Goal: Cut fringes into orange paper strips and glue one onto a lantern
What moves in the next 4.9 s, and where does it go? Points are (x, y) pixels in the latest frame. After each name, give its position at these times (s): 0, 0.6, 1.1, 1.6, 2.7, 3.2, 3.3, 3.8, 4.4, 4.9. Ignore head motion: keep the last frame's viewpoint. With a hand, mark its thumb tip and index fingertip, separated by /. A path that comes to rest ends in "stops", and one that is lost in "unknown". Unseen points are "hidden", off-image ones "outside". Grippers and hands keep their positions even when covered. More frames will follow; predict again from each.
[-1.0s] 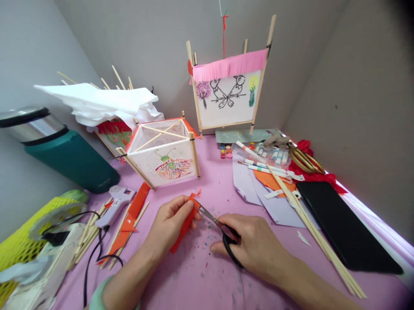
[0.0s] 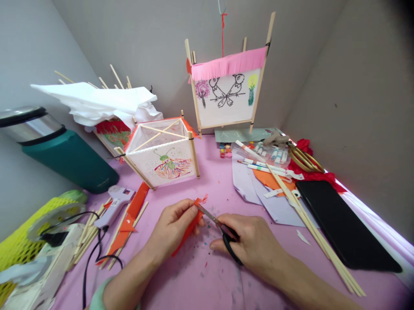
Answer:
left hand: (202, 207)/(202, 219) (203, 207)/(201, 221) (206, 213)/(207, 225) (207, 214)/(205, 226) (203, 208)/(203, 219) (202, 207)/(203, 218) (202, 207)/(203, 219) (204, 207)/(202, 220) (206, 211)/(205, 222) (209, 215)/(208, 226)
right hand: (212, 243)/(218, 234) (212, 244)/(217, 232) (212, 248)/(217, 234) (211, 247)/(220, 238) (212, 250)/(218, 232) (211, 248)/(219, 235) (211, 248)/(219, 235) (212, 242)/(217, 231) (211, 249)/(216, 232) (210, 252)/(219, 237)

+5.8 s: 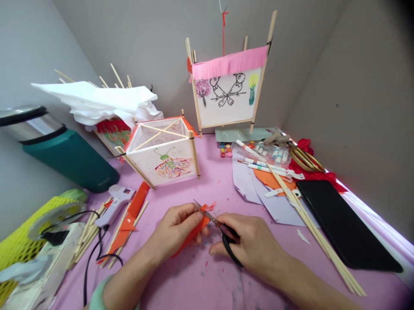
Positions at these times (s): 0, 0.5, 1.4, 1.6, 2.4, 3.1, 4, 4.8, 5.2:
left hand: (208, 213)/(207, 225) (202, 205)/(201, 214) (203, 206)/(202, 218) (203, 207)/(202, 219) (207, 212)/(207, 223) (208, 213)/(206, 225) (204, 208)/(204, 218) (212, 216)/(211, 226) (212, 217)/(212, 228)

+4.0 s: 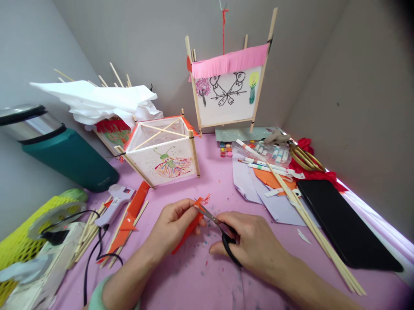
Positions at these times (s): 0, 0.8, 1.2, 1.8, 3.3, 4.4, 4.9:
orange paper strip: (190, 227) (195, 234) (195, 235) (193, 237) (190, 230) (193, 235) (192, 235)
left hand: (204, 208)/(204, 218) (212, 215)/(211, 225) (212, 217)/(212, 228) (212, 218)/(212, 225) (206, 209)/(203, 220) (209, 215)/(209, 226) (209, 213)/(208, 227)

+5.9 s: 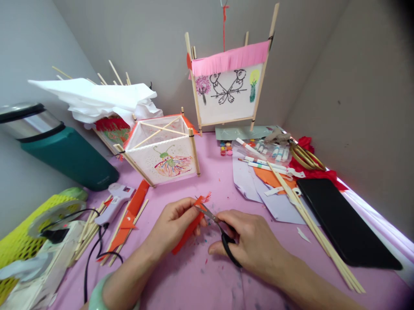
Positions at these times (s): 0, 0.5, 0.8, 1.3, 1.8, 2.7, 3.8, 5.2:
orange paper strip: (190, 227) (189, 227) (189, 228) (193, 232) (193, 233) (185, 228) (181, 231) (165, 240)
black-handled scissors: (219, 225) (220, 224) (221, 225) (219, 225) (219, 226) (222, 222) (228, 212) (237, 206)
left hand: (204, 207)/(204, 216) (204, 207)/(203, 217) (204, 206)/(202, 220) (210, 213)/(209, 223) (211, 215)/(209, 228) (202, 206)/(202, 217) (202, 205)/(199, 210) (182, 206)/(182, 223)
right hand: (210, 249)/(216, 229) (210, 246)/(220, 233) (210, 242)/(221, 235) (210, 247)/(216, 231) (209, 249)/(218, 234) (214, 242)/(227, 233) (216, 235)/(219, 198) (248, 209)/(221, 202)

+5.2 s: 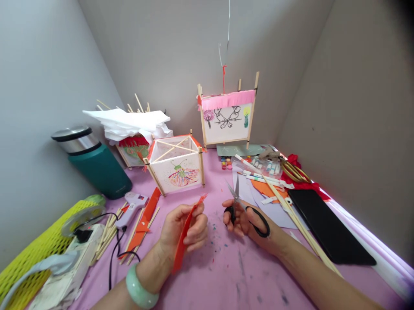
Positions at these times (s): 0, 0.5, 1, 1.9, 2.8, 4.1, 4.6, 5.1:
orange paper strip: (184, 232) (200, 228) (198, 224) (192, 230) (196, 228) (202, 230) stops
black-handled scissors: (238, 207) (238, 212) (236, 221) (236, 206) (234, 220) (226, 227) stops
left hand: (196, 206)/(197, 219) (212, 209)/(208, 214) (209, 203)/(208, 214) (205, 205)/(202, 213) (209, 204)/(210, 211) (215, 213)/(216, 223) stops
right hand: (246, 208)/(225, 205) (236, 227)/(225, 215) (237, 245)/(234, 229) (232, 220)/(233, 206) (228, 238)/(224, 218) (222, 249)/(225, 230) (220, 247)/(227, 235) (220, 247)/(227, 235)

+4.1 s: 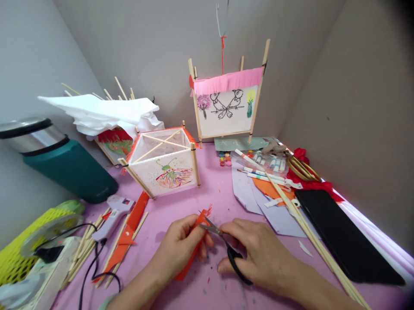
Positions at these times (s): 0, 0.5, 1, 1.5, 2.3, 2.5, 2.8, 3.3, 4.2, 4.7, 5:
right hand: (219, 270)/(223, 243) (217, 268)/(225, 250) (216, 267)/(225, 251) (216, 263)/(225, 251) (217, 266)/(227, 250) (216, 270)/(223, 249) (214, 272)/(223, 252) (214, 264)/(224, 250) (217, 270)/(230, 249) stops

